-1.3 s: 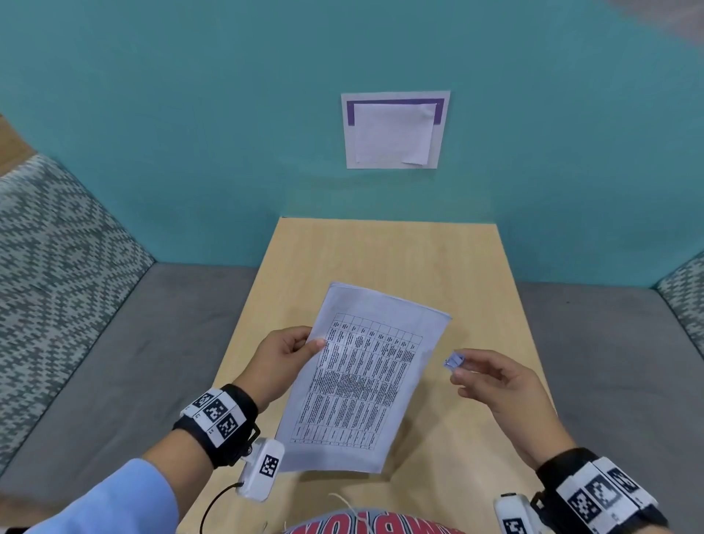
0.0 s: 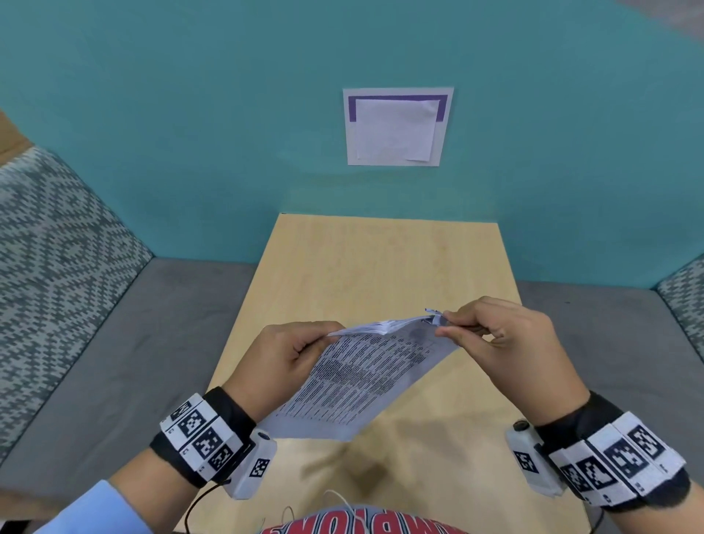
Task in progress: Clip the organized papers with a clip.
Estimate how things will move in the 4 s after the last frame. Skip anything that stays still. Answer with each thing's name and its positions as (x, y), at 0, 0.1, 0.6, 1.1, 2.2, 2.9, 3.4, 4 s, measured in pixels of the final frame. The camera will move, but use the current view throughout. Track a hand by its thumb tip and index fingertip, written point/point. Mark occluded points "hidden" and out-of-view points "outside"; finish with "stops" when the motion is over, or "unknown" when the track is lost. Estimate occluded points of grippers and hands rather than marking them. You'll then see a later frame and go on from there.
stack of printed papers: (354, 377) (354, 377) (357, 370) (396, 377) (399, 421) (416, 372) (386, 392) (367, 379)
light purple binder clip: (436, 318) (434, 322) (431, 325) (413, 336) (402, 343) (421, 257) (389, 313) (369, 315)
left hand: (331, 336)/(351, 334) (327, 335)/(350, 332) (322, 328)/(338, 324) (364, 327)/(361, 291) (413, 364)/(392, 354) (361, 309)/(374, 299) (336, 377)/(345, 365) (325, 372)/(339, 350)
right hand: (444, 331)/(452, 331) (443, 334)/(448, 333) (424, 356)/(435, 303) (419, 349)/(418, 347) (414, 348)/(410, 348) (489, 295)/(483, 277) (429, 380)/(427, 362) (414, 376)/(418, 360)

